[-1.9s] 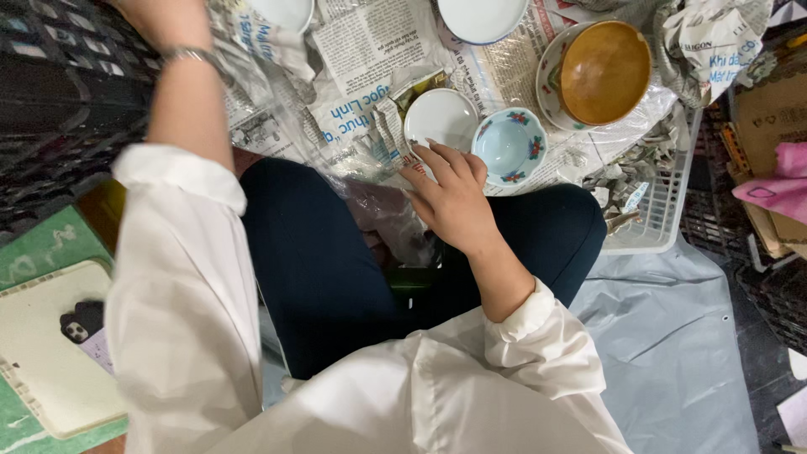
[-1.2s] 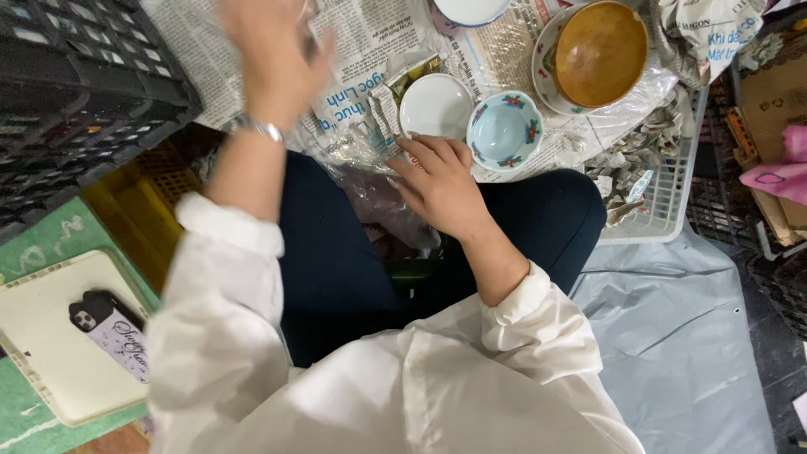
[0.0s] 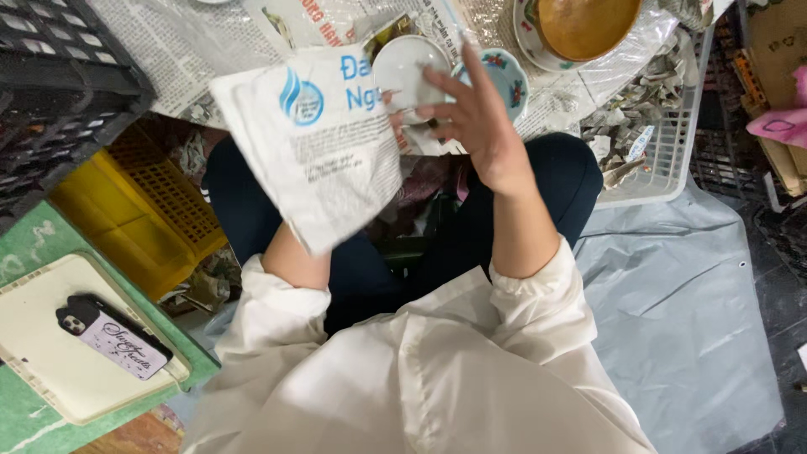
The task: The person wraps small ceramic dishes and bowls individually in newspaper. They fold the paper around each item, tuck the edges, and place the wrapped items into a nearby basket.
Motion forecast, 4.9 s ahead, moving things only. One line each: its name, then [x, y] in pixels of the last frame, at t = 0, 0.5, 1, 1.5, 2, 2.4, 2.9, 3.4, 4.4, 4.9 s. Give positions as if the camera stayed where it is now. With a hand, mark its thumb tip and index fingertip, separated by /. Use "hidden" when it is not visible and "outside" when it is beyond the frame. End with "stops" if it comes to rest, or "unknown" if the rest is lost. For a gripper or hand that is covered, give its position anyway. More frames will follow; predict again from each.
newspaper sheet with blue headline and drop logo: [315, 141] [412, 88] [407, 116] [403, 125] [401, 141] [414, 156] [414, 121] [415, 142] [352, 75] [369, 81]
left hand: [366, 112]/[376, 110] [383, 117]/[379, 106] [384, 125]/[380, 80] [375, 120]/[380, 102] [344, 95]/[371, 69] [390, 135]/[389, 77] [349, 127]/[338, 59] [387, 138]/[374, 127] [316, 87]/[320, 66] [341, 91]/[332, 79]
right hand: [475, 187]/[476, 54] [449, 118]/[457, 85] [467, 102]/[469, 71] [467, 120]/[457, 116] [474, 140]/[457, 144] [479, 161]/[463, 108] [459, 109]/[466, 88] [444, 142]/[441, 118] [407, 129]/[400, 95] [436, 108]/[434, 82]

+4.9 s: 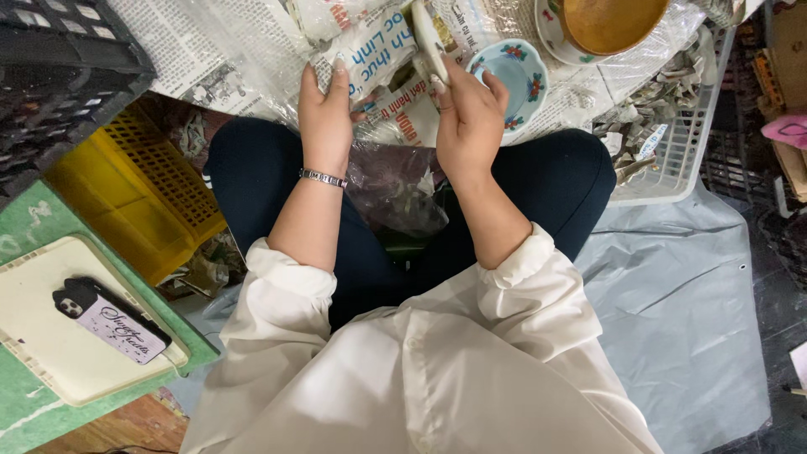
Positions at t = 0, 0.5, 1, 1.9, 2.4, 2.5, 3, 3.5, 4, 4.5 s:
small white ceramic dish: [429, 42] [398, 51] [395, 45] [400, 54] stops
crumpled newspaper sheet: hidden hidden hidden hidden hidden hidden outside [491, 91] [380, 113] [409, 116]
left hand: [342, 68]/[332, 55] [360, 62]/[334, 43] [356, 60]/[316, 31] [367, 48]/[362, 30] [372, 39]/[373, 32] [372, 40]/[374, 35] [369, 43]/[371, 39] [399, 111]/[397, 78] [390, 125]/[380, 88] [396, 119]/[399, 97]
right hand: [443, 87]/[442, 59] [407, 104]/[390, 81] [402, 115]/[386, 78] outside outside outside outside [518, 132]/[511, 87] [424, 152]/[419, 119] [452, 146]/[446, 132]

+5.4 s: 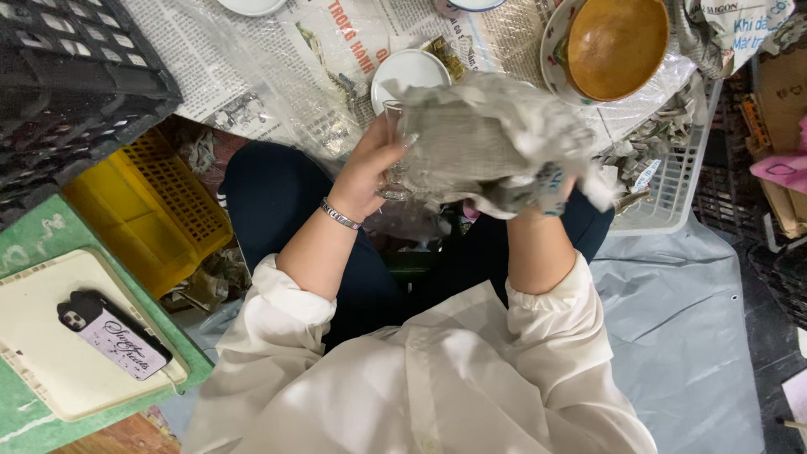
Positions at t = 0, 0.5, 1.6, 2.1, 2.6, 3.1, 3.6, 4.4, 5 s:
crumpled newspaper sheet: [498, 145] [580, 96] [552, 317] [539, 294] [520, 302] [522, 294] [527, 288] stops
small clear glass: [401, 151] [301, 47] hidden hidden hidden hidden hidden hidden hidden
left hand: [405, 144]/[410, 102] [331, 46]/[296, 17] [514, 351]/[537, 351] [495, 344]/[537, 313] [454, 331]/[502, 314] [474, 330]/[453, 306] [476, 316]/[454, 297] [470, 268]/[455, 264] [476, 279]/[472, 249]
right hand: [567, 133]/[532, 95] [646, 138]/[612, 89] [579, 253]/[592, 225] [512, 345]/[512, 333] [564, 290]/[600, 271] [561, 337]/[550, 330] [546, 349]/[551, 318] [592, 279]/[585, 283] [577, 285]/[583, 290]

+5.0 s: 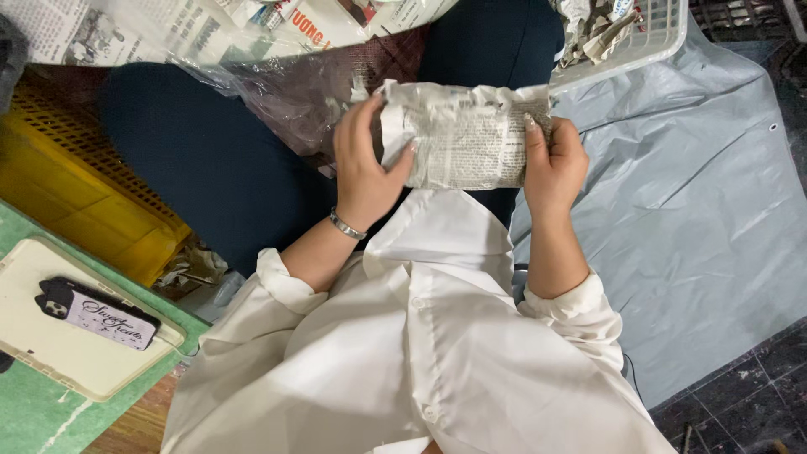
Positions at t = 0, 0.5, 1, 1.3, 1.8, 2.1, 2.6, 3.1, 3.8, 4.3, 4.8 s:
crumpled newspaper sheet: [467, 136] [479, 128] [481, 127] [476, 128] [470, 134] [473, 133] [465, 130] [465, 128] [454, 130] [456, 127] [465, 138]
left hand: [406, 144]/[389, 111] [485, 187]/[498, 133] [469, 182]/[460, 106] [446, 182]/[422, 106] [412, 170]/[408, 153] [408, 162]/[397, 135] [406, 187]/[383, 137] [414, 195]/[412, 175] [420, 215]/[422, 191] [411, 202]/[407, 193] [456, 243]/[450, 231]
right hand: [531, 123]/[540, 127] [535, 124]/[569, 94] [465, 178]/[470, 149] [485, 140]/[498, 96] [495, 150]/[509, 130] [439, 207]/[454, 166] [447, 183]/[448, 145] [455, 181]/[446, 145] [469, 172]/[439, 153] [470, 166]/[440, 150] [479, 185]/[467, 149]

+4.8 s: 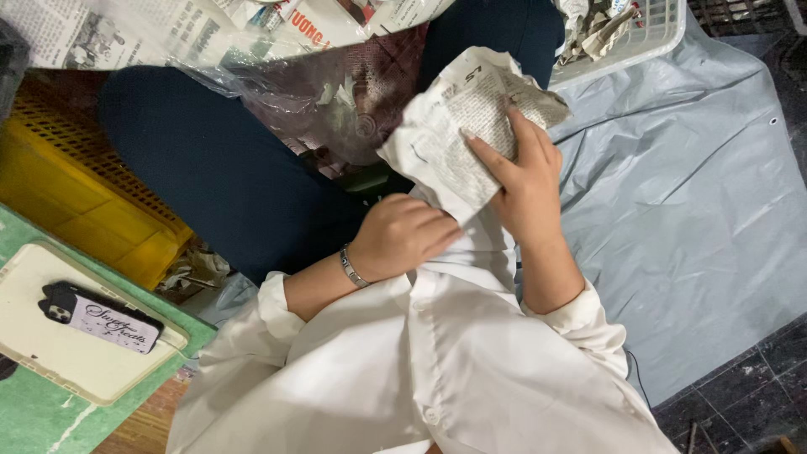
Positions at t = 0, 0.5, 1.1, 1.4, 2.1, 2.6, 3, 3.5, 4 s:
crumpled newspaper sheet: [467, 132] [478, 161] [482, 134] [477, 133] [484, 127] [458, 132] [452, 129] [366, 91] outside
left hand: [458, 238]/[452, 225] [444, 250]/[454, 153] [434, 142]/[419, 91] [478, 169]/[493, 134] [488, 160]/[478, 90] [475, 166]/[482, 112] [450, 178]/[421, 94] [348, 118]/[360, 121] outside
right hand: [481, 179]/[469, 143] [530, 182]/[503, 172] [523, 128]/[534, 130] [515, 129]/[533, 97] [517, 137]/[529, 152] [486, 180]/[485, 166] [459, 189]/[452, 150] [391, 136]/[365, 112] [291, 13]/outside

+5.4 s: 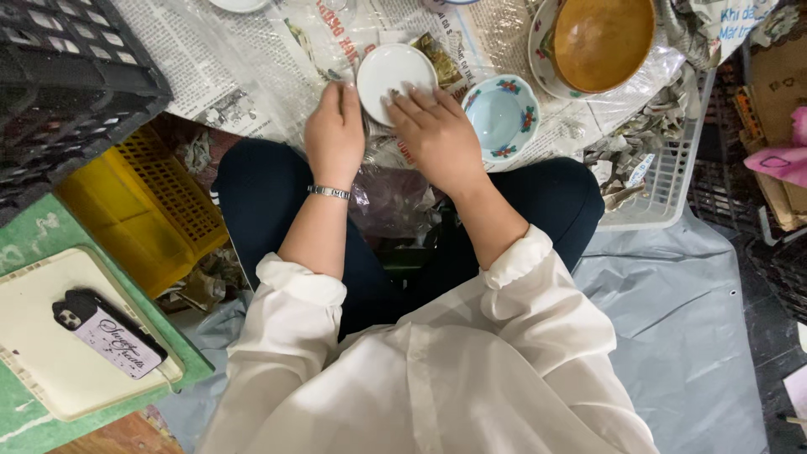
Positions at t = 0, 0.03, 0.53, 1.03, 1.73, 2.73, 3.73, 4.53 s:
small white ceramic dish: [396, 83] [396, 85] [374, 73] stops
newspaper sheet with pale blue panel: hidden hidden hidden hidden [344, 67] [408, 126] [415, 158] [424, 151]
left hand: [351, 83]/[349, 84] [350, 84]/[346, 85] [350, 75]/[346, 66] [347, 73]/[347, 53] [377, 136]/[373, 108] [350, 151]/[362, 96] [395, 145]/[403, 135] [411, 154]/[415, 134]
right hand: [400, 127]/[391, 100] [399, 130]/[392, 102] outside unknown

